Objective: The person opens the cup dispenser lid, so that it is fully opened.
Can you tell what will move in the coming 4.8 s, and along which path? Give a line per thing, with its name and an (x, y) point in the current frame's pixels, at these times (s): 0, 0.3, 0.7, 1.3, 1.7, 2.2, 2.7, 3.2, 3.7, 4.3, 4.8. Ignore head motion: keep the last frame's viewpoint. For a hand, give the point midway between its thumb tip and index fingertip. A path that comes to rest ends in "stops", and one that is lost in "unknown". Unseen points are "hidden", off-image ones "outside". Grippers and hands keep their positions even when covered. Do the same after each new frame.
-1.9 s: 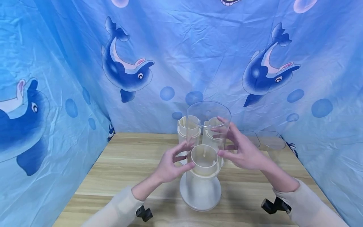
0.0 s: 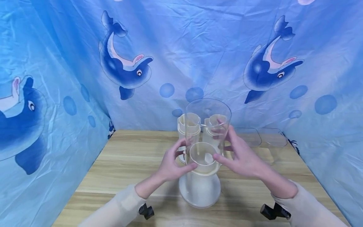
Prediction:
clear plastic dispenser lid: (207, 132) (206, 132) (205, 132) (206, 132) (206, 132) (205, 133) (206, 134) (208, 132) (210, 131) (289, 92) (313, 94)
left hand: (192, 152) (192, 150) (193, 154) (194, 156) (195, 158) (195, 162) (196, 166) stops
right hand: (212, 138) (215, 143) (209, 139) (214, 144) (209, 140) (205, 119) (204, 127) (209, 118) (213, 119) (289, 77) (317, 74)

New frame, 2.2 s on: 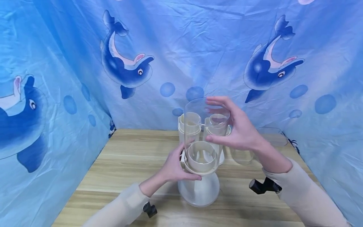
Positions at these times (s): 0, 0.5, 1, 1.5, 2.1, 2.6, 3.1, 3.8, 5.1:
clear plastic dispenser lid: (205, 131) (206, 132) (208, 130) (210, 129) (289, 90) (313, 93) (316, 105) (309, 120) (290, 144)
right hand: (205, 117) (204, 125) (209, 116) (213, 117) (288, 75) (317, 73) (329, 83) (320, 107) (296, 128)

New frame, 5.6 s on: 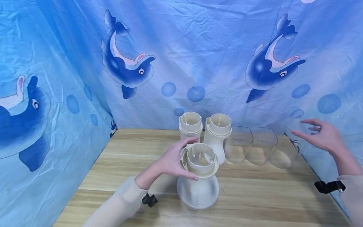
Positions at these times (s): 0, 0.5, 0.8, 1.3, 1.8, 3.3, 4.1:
white cup dispenser stand with round base: (199, 177) (199, 176) (197, 176) (197, 176) (194, 174) (185, 173) (175, 169)
left hand: (195, 159) (201, 154) (197, 156) (198, 157) (193, 155) (186, 153) (176, 148)

